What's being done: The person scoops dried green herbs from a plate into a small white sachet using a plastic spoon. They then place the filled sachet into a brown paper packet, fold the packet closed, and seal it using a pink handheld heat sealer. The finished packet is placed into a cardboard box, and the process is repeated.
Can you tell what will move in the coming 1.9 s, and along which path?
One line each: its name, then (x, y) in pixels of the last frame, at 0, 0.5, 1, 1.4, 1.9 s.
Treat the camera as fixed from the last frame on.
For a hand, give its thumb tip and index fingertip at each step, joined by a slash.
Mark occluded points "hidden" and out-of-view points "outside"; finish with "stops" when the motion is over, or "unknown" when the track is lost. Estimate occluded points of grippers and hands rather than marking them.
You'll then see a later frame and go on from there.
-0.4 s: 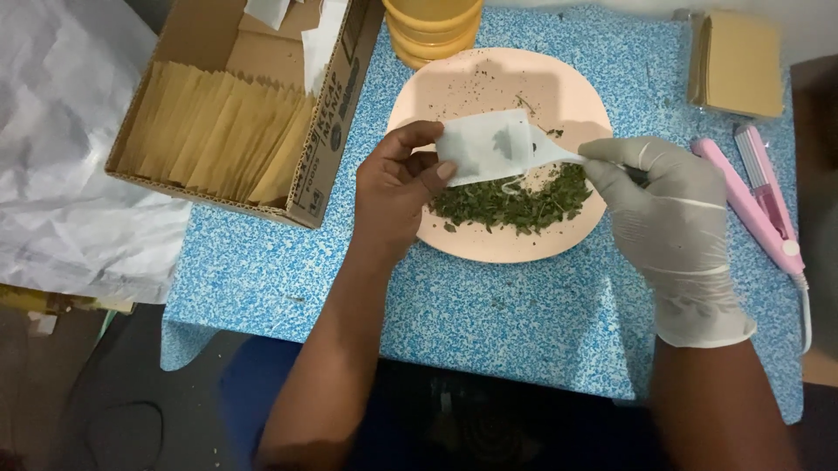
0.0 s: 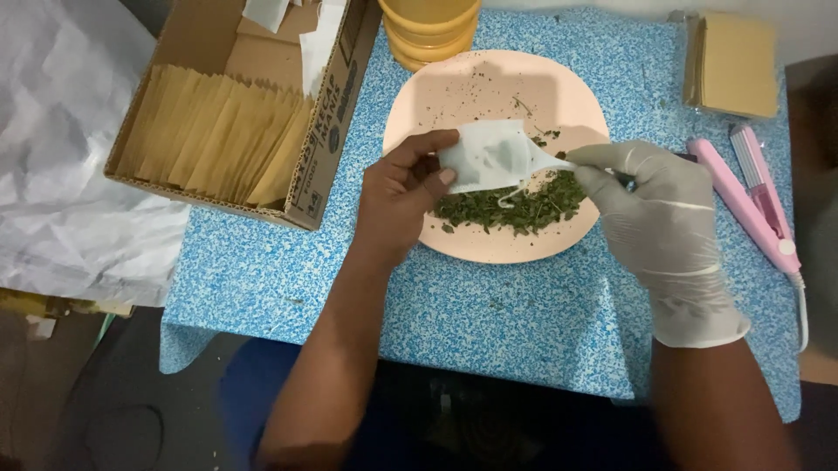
small white sachet: (484, 154) (474, 147) (427, 132) (423, 136) (434, 139)
white plastic spoon: (543, 160) (556, 151) (569, 143) (547, 165) (534, 171)
left hand: (450, 176)/(452, 141) (448, 175)/(435, 143) (431, 164)/(421, 128) (411, 148)/(415, 137) (415, 149)/(430, 139)
right hand: (582, 170)/(572, 152) (591, 164)/(583, 148) (609, 160)/(598, 144) (578, 166)/(577, 163) (553, 178)/(561, 169)

